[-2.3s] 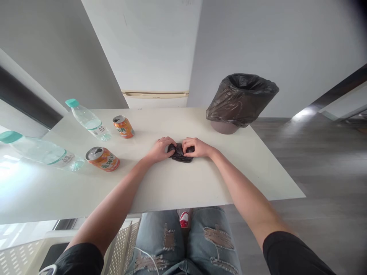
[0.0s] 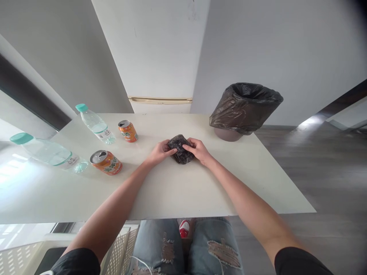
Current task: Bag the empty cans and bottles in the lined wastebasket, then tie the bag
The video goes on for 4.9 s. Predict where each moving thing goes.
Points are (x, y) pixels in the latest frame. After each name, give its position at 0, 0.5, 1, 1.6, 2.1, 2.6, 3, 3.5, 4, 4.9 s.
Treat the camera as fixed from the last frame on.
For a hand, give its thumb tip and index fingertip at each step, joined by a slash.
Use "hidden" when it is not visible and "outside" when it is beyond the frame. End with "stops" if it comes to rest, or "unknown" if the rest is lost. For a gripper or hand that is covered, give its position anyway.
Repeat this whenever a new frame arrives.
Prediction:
small folded black plastic bag: (181, 150) (179, 147) (179, 150) (179, 149) (181, 149) (182, 148) (185, 144) (184, 147) (187, 147) (257, 173)
left hand: (178, 149)/(176, 144) (178, 149)/(178, 145) (175, 148)/(177, 143) (178, 151)/(176, 144) (178, 151)/(180, 142) (178, 152)/(178, 147) (179, 149)/(176, 152) outside/(220, 268) outside/(200, 266) (191, 272)/(196, 257)
right hand: (183, 145)/(186, 147) (183, 147)/(181, 142) (185, 148)/(183, 147) (189, 144)/(182, 140) (183, 149)/(179, 141) (187, 148)/(183, 140) (191, 145)/(189, 140) (189, 146)/(188, 141) (191, 144)/(189, 143) (278, 157)/(271, 151)

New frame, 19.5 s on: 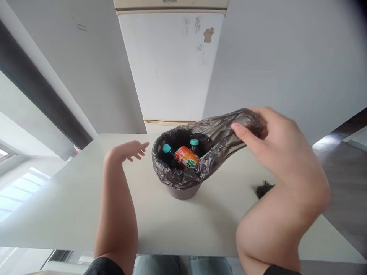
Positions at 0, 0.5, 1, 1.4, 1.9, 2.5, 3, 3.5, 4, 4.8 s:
black bin liner bag: (192, 151) (188, 150) (184, 139) (186, 140) (177, 142) (182, 150) (184, 151) (174, 149) (177, 151) (186, 151)
left hand: (154, 145)/(147, 153) (149, 134)/(149, 138) (122, 117)/(110, 122) (140, 150)/(136, 149) (146, 106)/(153, 113) (179, 136)/(194, 140) (185, 139)/(185, 141) (177, 127)/(182, 126) (189, 129)/(189, 134) (195, 142)/(192, 135)
right hand: (234, 125)/(239, 122) (228, 114)/(232, 128) (280, 100)/(280, 116) (276, 95)/(271, 111) (248, 89)/(234, 111) (201, 116)/(198, 112) (193, 118)/(209, 122) (176, 141)/(181, 142) (176, 136)/(179, 150) (191, 118)/(192, 125)

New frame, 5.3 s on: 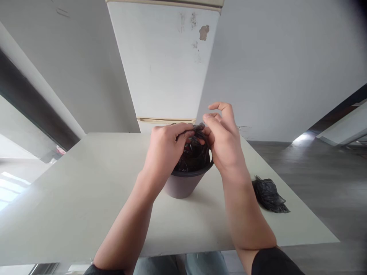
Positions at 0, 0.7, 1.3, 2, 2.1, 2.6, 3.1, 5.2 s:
black bin liner bag: (193, 152) (186, 152) (182, 152) (185, 150) (186, 150) (184, 148) (193, 142) hidden
mauve plastic wastebasket: (183, 179) (183, 179) (183, 179) (183, 179) (183, 179) (183, 179) (184, 175) (174, 162)
left hand: (191, 132)/(196, 135) (192, 127)/(179, 149) (155, 128)/(158, 131) (165, 118)/(166, 116) (161, 119)/(163, 118) (151, 136)/(162, 132) (158, 138)/(166, 137) (151, 143)/(157, 128)
right hand: (198, 119)/(205, 111) (178, 148)/(188, 146) (199, 149)/(215, 160) (196, 131)/(190, 132) (197, 130)/(191, 131) (193, 129)/(187, 133) (220, 113)/(209, 116) unknown

